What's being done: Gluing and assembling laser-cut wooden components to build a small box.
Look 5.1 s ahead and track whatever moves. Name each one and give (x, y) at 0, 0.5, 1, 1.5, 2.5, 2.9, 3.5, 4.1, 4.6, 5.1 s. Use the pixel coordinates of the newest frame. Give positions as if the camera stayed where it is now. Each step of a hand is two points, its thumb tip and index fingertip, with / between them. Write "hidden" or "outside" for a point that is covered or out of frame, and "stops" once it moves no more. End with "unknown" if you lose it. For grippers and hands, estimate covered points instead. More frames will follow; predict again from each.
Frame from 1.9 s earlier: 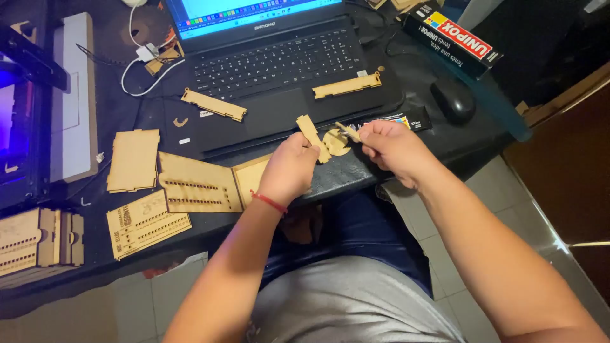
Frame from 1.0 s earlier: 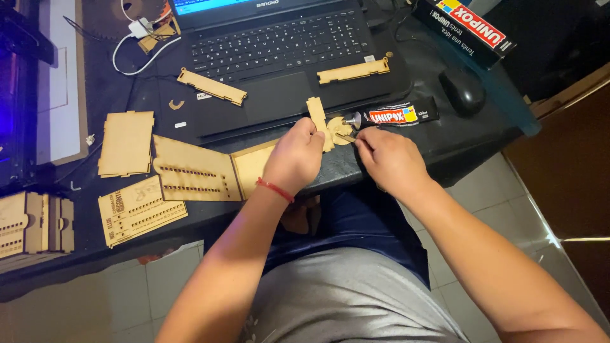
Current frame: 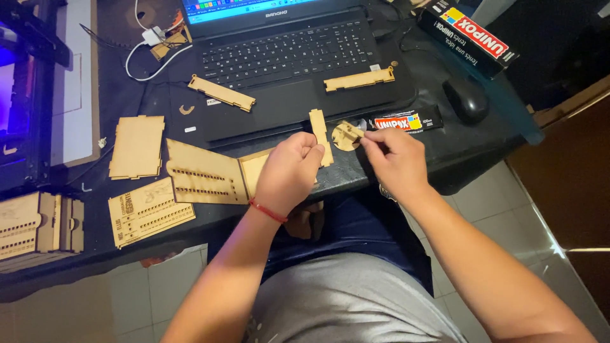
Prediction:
short notched wooden side panel: (321, 137) (327, 142) (357, 146) (362, 148) (370, 159) (377, 167) (383, 167) (388, 171) (393, 175) (393, 176)
thin wooden glue applicator stick: (354, 135) (386, 97) (383, 115) (390, 135) (402, 138) (408, 142) (422, 148) (416, 162) (426, 154) (421, 168)
left hand: (322, 150)/(320, 155) (325, 149)/(328, 157) (347, 162)/(355, 154) (351, 165)/(361, 155) (357, 176)/(366, 164) (361, 181)/(373, 169) (360, 189)/(341, 190) (362, 193)/(343, 191) (370, 197)/(346, 193) (367, 199)/(348, 198)
right hand: (363, 140)/(365, 136) (398, 105)/(398, 98) (396, 125)/(399, 116) (401, 144)/(403, 135) (420, 144)/(421, 140) (427, 148)/(426, 149) (439, 161)/(445, 160) (435, 175)/(436, 168) (440, 162)/(448, 162) (436, 175)/(442, 171)

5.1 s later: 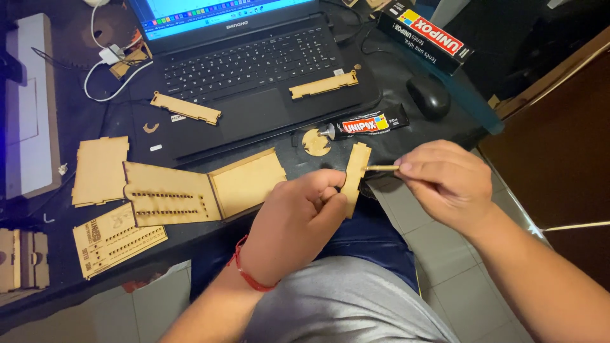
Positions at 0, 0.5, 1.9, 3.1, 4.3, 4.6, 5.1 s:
short notched wooden side panel: (354, 179) (358, 186) (356, 195) (340, 171) (349, 164) (348, 161) (354, 158)
thin wooden glue applicator stick: (384, 168) (393, 154) (399, 139) (556, 174) (379, 183) (382, 190) (387, 182)
left hand: (331, 204)/(311, 205) (336, 206)/(336, 219) (334, 211)/(341, 230) (323, 192)/(303, 202) (336, 179)/(340, 201) (337, 177)/(332, 201) (342, 174)/(349, 190)
right hand: (399, 173)/(403, 170) (411, 155)/(417, 154) (415, 140)/(422, 143) (532, 184)/(517, 174) (398, 182)/(397, 186) (396, 187)/(398, 194) (404, 184)/(410, 180)

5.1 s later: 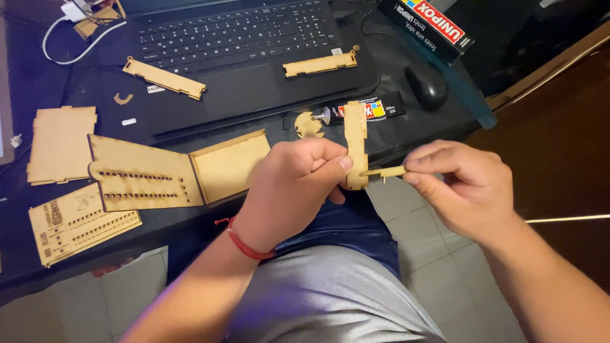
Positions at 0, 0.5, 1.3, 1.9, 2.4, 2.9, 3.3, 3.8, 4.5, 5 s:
short notched wooden side panel: (356, 145) (359, 148) (362, 149) (364, 156) (342, 146) (284, 111) (290, 115) (289, 115) (290, 117) (287, 104)
thin wooden glue applicator stick: (387, 172) (387, 185) (402, 194) (402, 164) (392, 135) (328, 132) (317, 124) (316, 125) (350, 83) (348, 133)
left hand: (343, 162)/(349, 179) (345, 166)/(347, 188) (344, 167)/(335, 194) (347, 173)/(344, 200) (329, 169)/(340, 180) (281, 127)/(283, 132) (284, 125)/(286, 131) (282, 125)/(287, 131) (283, 135)/(289, 135) (286, 127)/(297, 128)
right hand: (405, 176)/(411, 171) (413, 191)/(402, 182) (420, 189)/(407, 190) (422, 157)/(411, 159) (408, 141)/(405, 134) (337, 135)/(337, 133) (328, 129)/(329, 131) (329, 127)/(326, 128) (368, 84)/(360, 86) (370, 131)/(365, 128)

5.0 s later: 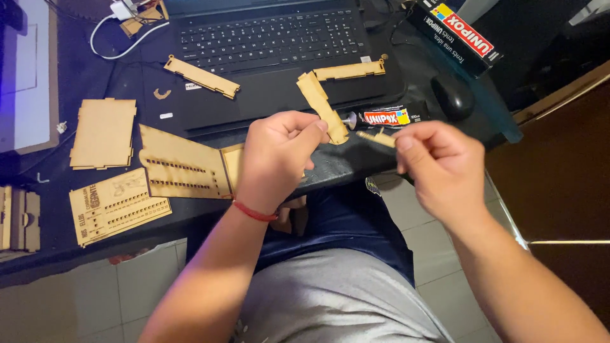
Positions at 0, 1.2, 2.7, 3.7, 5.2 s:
short notched wooden side panel: (322, 107) (329, 107) (333, 115) (347, 133) (369, 161)
thin wooden glue applicator stick: (378, 138) (368, 148) (374, 159) (385, 163) (398, 182)
left hand: (320, 129)/(329, 130) (323, 130)/(333, 132) (329, 133)/(340, 140) (340, 151)/(347, 154) (358, 176)/(353, 195)
right hand: (401, 137)/(395, 134) (389, 151)/(385, 148) (386, 170)/(387, 166) (402, 157)/(403, 156) (416, 169)/(410, 171)

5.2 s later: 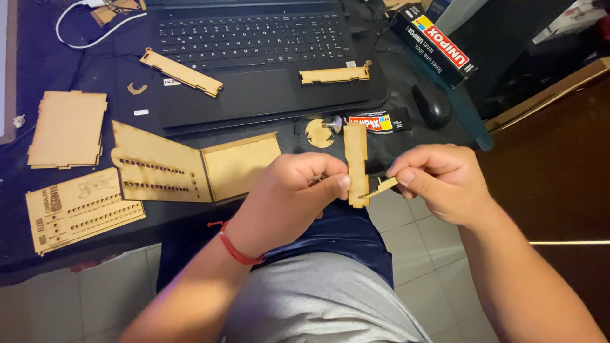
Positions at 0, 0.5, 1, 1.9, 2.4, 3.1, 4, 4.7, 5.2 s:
short notched wooden side panel: (356, 166) (365, 183) (366, 186) (368, 193) (372, 198) (319, 147) (314, 159) (316, 178) (291, 156)
thin wooden glue applicator stick: (382, 187) (388, 179) (388, 192) (392, 196) (400, 187) (374, 149) (341, 146) hidden hidden
left hand: (345, 181)/(340, 200) (355, 195)/(350, 214) (358, 197)/(351, 220) (361, 206)/(351, 225) (360, 209)/(358, 230) (297, 161)/(299, 178) (291, 148)/(297, 156) (304, 128)/(306, 149) (204, 210)/(184, 208)
right hand: (400, 174)/(394, 176) (406, 170)/(400, 163) (407, 196)/(399, 186) (415, 197)/(409, 189) (420, 181)/(413, 176) (382, 153)/(386, 151) (353, 139)/(346, 136) (303, 156)/(312, 162) (294, 159)/(298, 161)

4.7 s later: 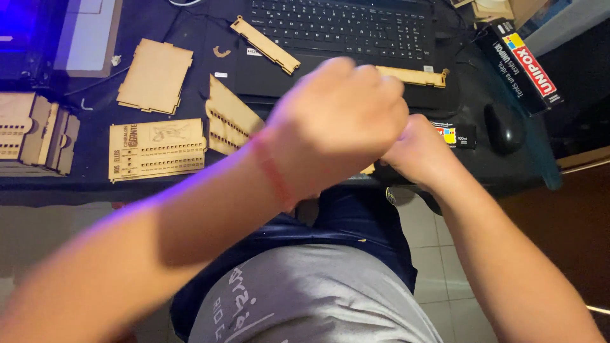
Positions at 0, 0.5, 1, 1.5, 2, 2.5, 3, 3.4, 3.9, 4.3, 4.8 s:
short notched wooden side panel: (368, 170) (346, 143) (342, 142) (343, 143) (341, 142) (340, 142) (340, 142) (340, 143) (337, 146) (340, 167) (335, 177)
wooden box with hinged perforated lid: (243, 124) (243, 124) (257, 133) (252, 132) (241, 133) (232, 133) (232, 135) (233, 133) (255, 133) (278, 136) (287, 132)
left hand: (385, 112)/(381, 133) (257, 173)/(240, 167) (279, 176)/(254, 145) (280, 175)/(255, 144) (279, 173)/(254, 149) (283, 169)/(251, 159) (284, 169)/(252, 163) (283, 168)/(255, 159) (282, 176)/(258, 147) (276, 182)/(254, 162) (283, 177)/(250, 155)
right hand: (360, 146)/(368, 153) (349, 147)/(353, 150) (348, 147)/(349, 150) (347, 148)/(348, 152) (344, 148)/(345, 155) (342, 149)/(347, 158) (340, 144)/(344, 157) (339, 136)/(342, 152) (350, 175)/(335, 164) (359, 162)/(350, 125) (351, 163)/(336, 139)

